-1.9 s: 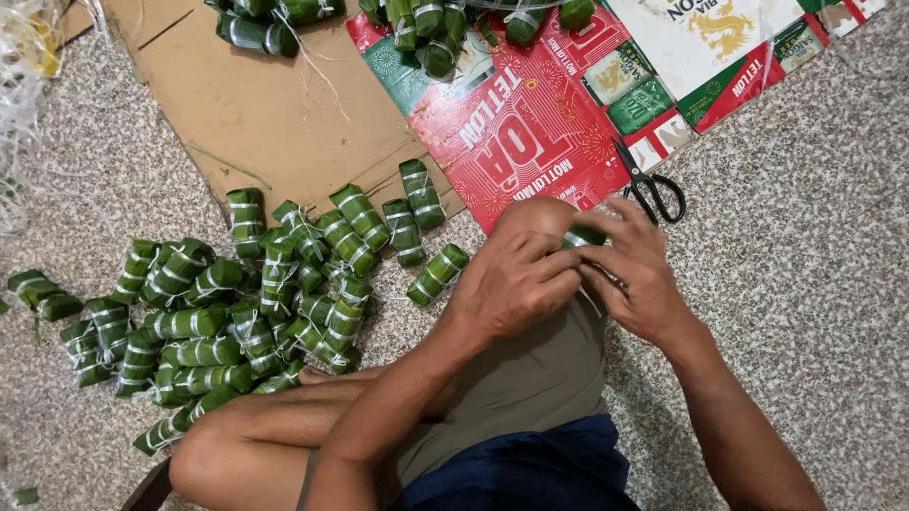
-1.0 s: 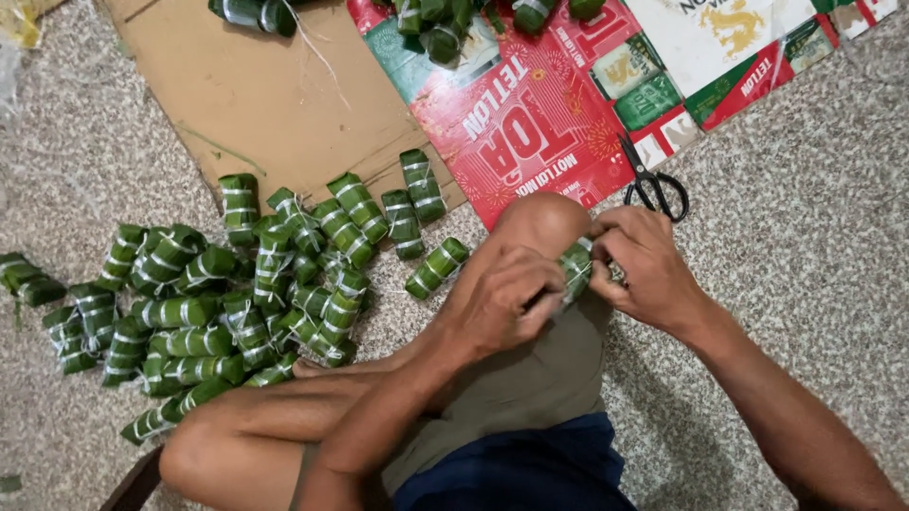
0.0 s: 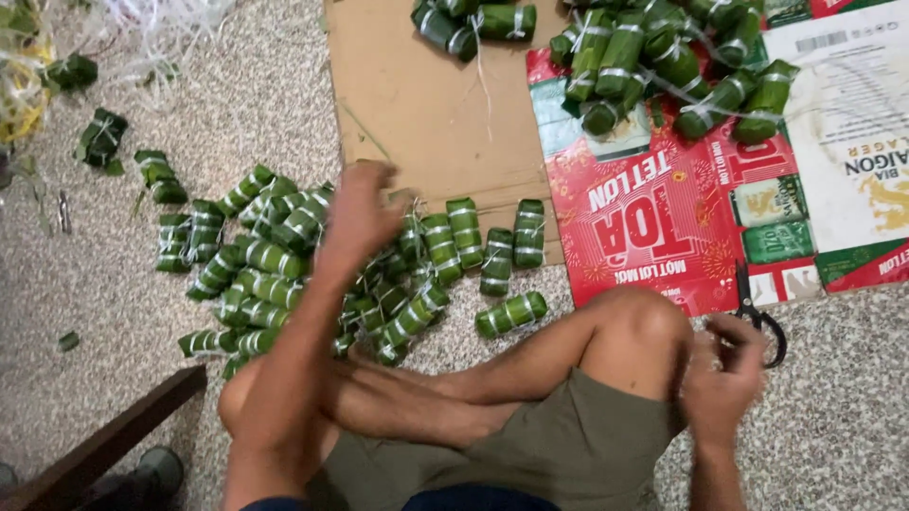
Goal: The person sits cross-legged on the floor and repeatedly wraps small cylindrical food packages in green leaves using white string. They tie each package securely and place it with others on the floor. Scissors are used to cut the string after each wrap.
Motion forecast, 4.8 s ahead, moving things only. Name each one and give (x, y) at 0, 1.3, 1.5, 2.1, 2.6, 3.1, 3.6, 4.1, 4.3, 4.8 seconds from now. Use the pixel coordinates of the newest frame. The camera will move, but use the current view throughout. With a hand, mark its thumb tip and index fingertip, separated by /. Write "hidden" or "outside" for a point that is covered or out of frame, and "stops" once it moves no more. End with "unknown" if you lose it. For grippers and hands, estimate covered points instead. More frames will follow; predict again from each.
bright green leaf-wrapped roll: (587, 60) (587, 60) (587, 60) (587, 60) (587, 60) (592, 66) (527, 258) (542, 379) (533, 369) (531, 360)
long white plastic string: hidden (664, 279) (616, 346) (576, 403) (734, 365) (726, 372) (725, 353) (632, 406) (628, 405) (578, 394)
left hand: (415, 194)/(400, 173) (621, 283)/(648, 289) (596, 333)/(604, 328) (501, 349)/(508, 350) (519, 133)/(520, 152) (596, 90)/(573, 106) (515, 252)/(531, 241) (521, 397)/(544, 360) (516, 389)/(534, 336) (510, 375)/(520, 345)
right hand: (707, 336)/(718, 320) (590, 322)/(687, 285) (606, 360)/(613, 341) (672, 405)/(688, 360) (715, 375)/(697, 382) (685, 358)/(670, 362) (707, 341)/(691, 349) (580, 371)/(573, 361) (582, 386)/(573, 383) (596, 399)/(588, 387)

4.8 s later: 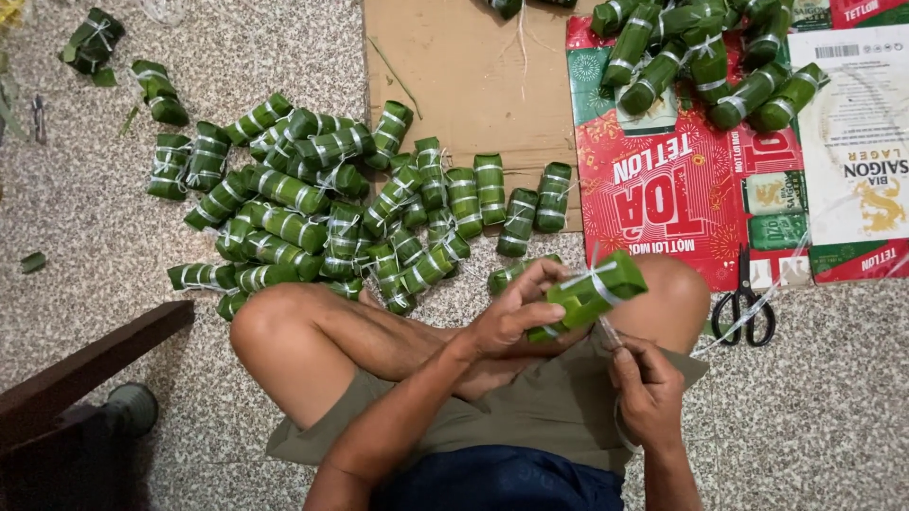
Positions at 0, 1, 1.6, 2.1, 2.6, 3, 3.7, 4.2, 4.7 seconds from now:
bright green leaf-wrapped roll: (587, 295) (572, 279) (629, 375) (681, 328) (701, 338) (700, 357) (683, 341) (705, 337) (710, 333)
long white plastic string: (614, 341) (619, 353) (604, 338) (712, 337) (723, 347) (719, 343) (713, 340) (712, 362) (750, 340)
left hand: (559, 312)/(567, 286) (558, 299)/(563, 260) (603, 408)/(612, 360) (650, 364)/(659, 305) (682, 364)/(697, 317) (700, 306)/(677, 312) (700, 320)/(680, 308) (715, 358)/(723, 350) (698, 344)/(705, 343)
right hand: (622, 351)/(613, 341) (650, 390)/(634, 385) (598, 334)/(594, 333) (669, 348)/(653, 326) (683, 354)/(682, 336) (660, 377)/(692, 352) (665, 353)/(666, 353) (693, 377)/(682, 390) (775, 342)/(793, 335)

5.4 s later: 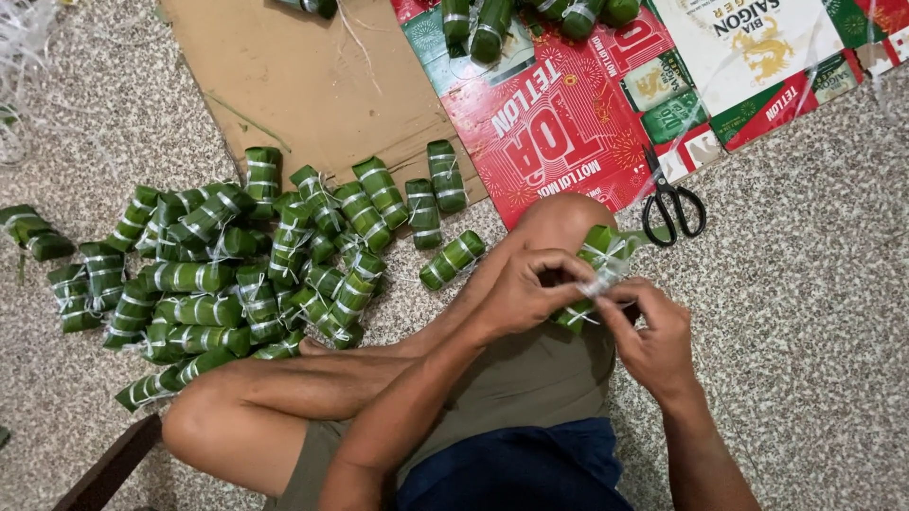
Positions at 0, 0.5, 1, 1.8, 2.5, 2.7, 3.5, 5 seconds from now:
long white plastic string: (602, 285) (630, 292) (600, 287) (636, 296) (623, 291) (628, 293) (604, 281) (612, 267)
left hand: (595, 294)/(597, 284) (598, 299)/(599, 298) (570, 278)/(569, 277) (614, 308)/(617, 304) (609, 299)/(614, 290) (605, 303)/(616, 295) (604, 279)/(603, 272) (596, 293)/(597, 277)
right hand: (603, 299)/(606, 300) (608, 288)/(598, 273) (611, 300)/(634, 313) (657, 319)/(651, 327) (622, 306)/(622, 309) (633, 305)/(636, 313) (605, 294)/(607, 282) (628, 276)/(626, 275)

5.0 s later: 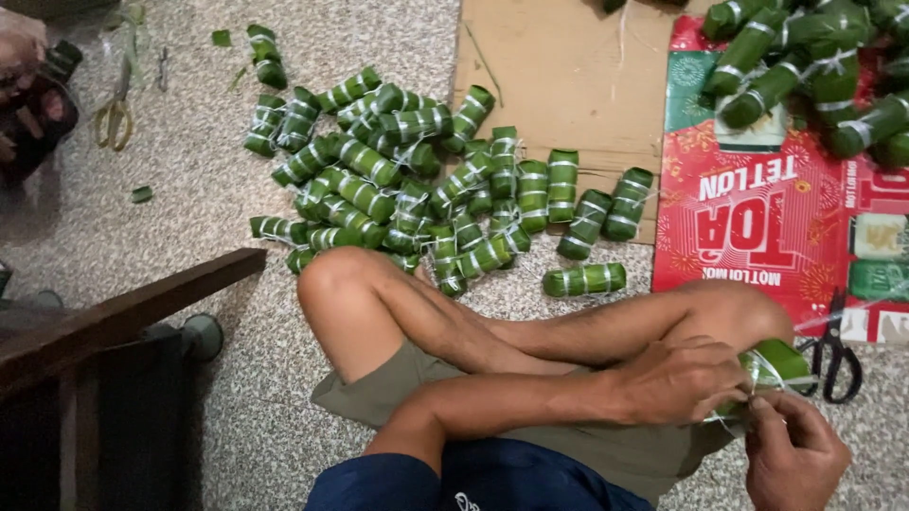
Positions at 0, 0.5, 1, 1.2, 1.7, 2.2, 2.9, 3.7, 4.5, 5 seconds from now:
bright green leaf-wrapped roll: (756, 378) (741, 385) (750, 387) (740, 384) (748, 307) (714, 217) (718, 215) (707, 212) stops
green leaf-wrapped roll: (744, 54) (744, 54) (744, 54) (744, 54) (744, 54) (744, 54) (744, 54) (744, 54) (718, 213) (616, 291)
black scissors: (829, 351) (829, 351) (829, 351) (829, 351) (809, 383) (839, 352) (772, 247) (831, 234) stops
long white plastic string: (760, 383) (756, 413) (771, 407) (793, 412) (847, 323) (797, 248) (787, 229) (798, 247) (733, 244) (621, 252)
left hand: (735, 398)/(746, 384) (726, 397)/(728, 398) (744, 418)/(763, 410) (747, 418)/(762, 416) (790, 314)/(765, 335) (769, 190)/(750, 207) (769, 183)/(757, 195) (755, 173)/(769, 164) (672, 236)/(690, 189) (585, 293)/(629, 256)
right hand: (763, 401)/(760, 398) (759, 419)/(759, 424) (744, 412)/(750, 412) (895, 380)/(904, 382) (777, 393)/(813, 409) (792, 374)/(854, 361) (754, 277)/(803, 250) (799, 225)/(767, 229) (716, 218)/(704, 217) (630, 284)/(631, 297)

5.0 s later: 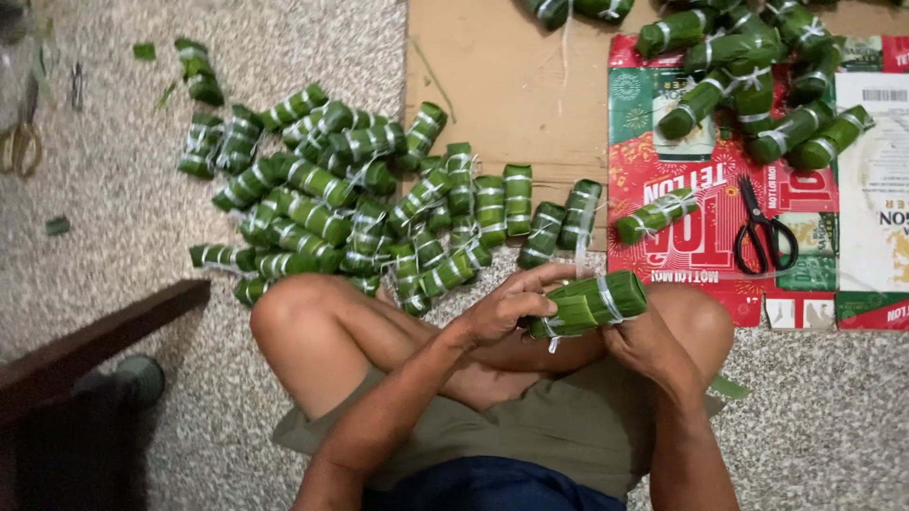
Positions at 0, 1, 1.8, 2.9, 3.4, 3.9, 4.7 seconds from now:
green leaf-wrapped roll: (585, 305) (592, 346) (615, 339) (691, 328) (710, 350) (712, 342) (705, 354)
long white plastic string: (584, 263) (574, 296) (609, 337) (676, 312) (696, 367) (719, 388) (785, 351)
left hand: (557, 310)/(594, 270) (567, 348)/(579, 348) (605, 338)/(612, 332) (697, 260)/(699, 282) (705, 334)/(707, 328) (729, 361)/(736, 354) (712, 366)/(710, 376)
right hand: (594, 294)/(596, 306) (584, 329)/(578, 312) (600, 354)/(611, 329) (673, 336)/(697, 333) (717, 363)/(707, 378) (728, 396)/(718, 395) (875, 324)/(884, 342)

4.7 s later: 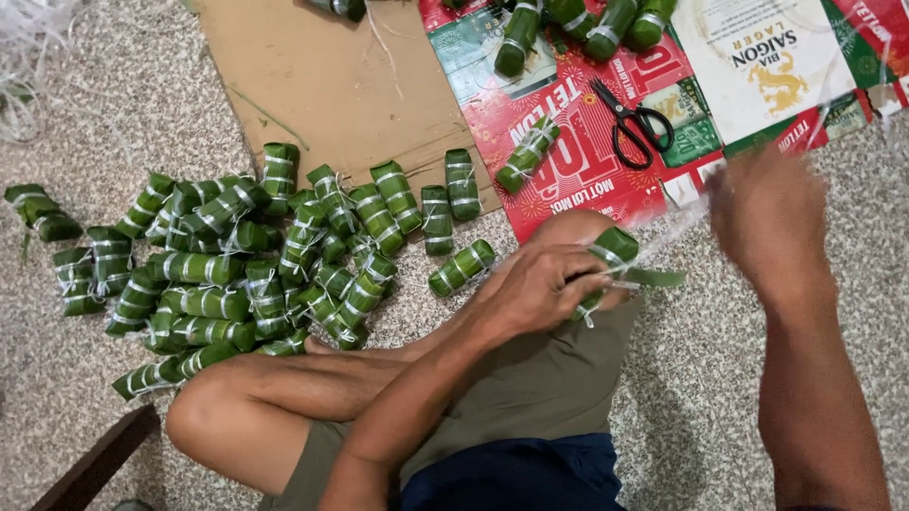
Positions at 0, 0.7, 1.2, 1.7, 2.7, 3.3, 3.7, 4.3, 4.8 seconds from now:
green leaf-wrapped roll: (604, 267) (607, 272) (608, 269) (612, 275) (612, 279) (608, 281) (615, 288) stops
long white plastic string: (660, 234) (642, 270) (651, 267) (647, 259) (637, 288) (619, 275) (619, 277) (622, 285) (615, 292)
left hand: (601, 279)/(606, 288) (618, 280)/(628, 279) (615, 282)/(614, 278) (619, 282)/(626, 281) (618, 290)/(620, 279) (610, 284)/(615, 276) (618, 274)/(618, 265) (612, 297)/(620, 287) (606, 289)/(601, 289)
right hand: (725, 174)/(740, 186) (643, 284)/(634, 292) (641, 272)/(632, 263) (633, 288)/(639, 292) (653, 298)/(645, 310) (622, 283)/(618, 279) (620, 284)/(621, 274) (622, 300)/(626, 297) (620, 296)/(613, 295)

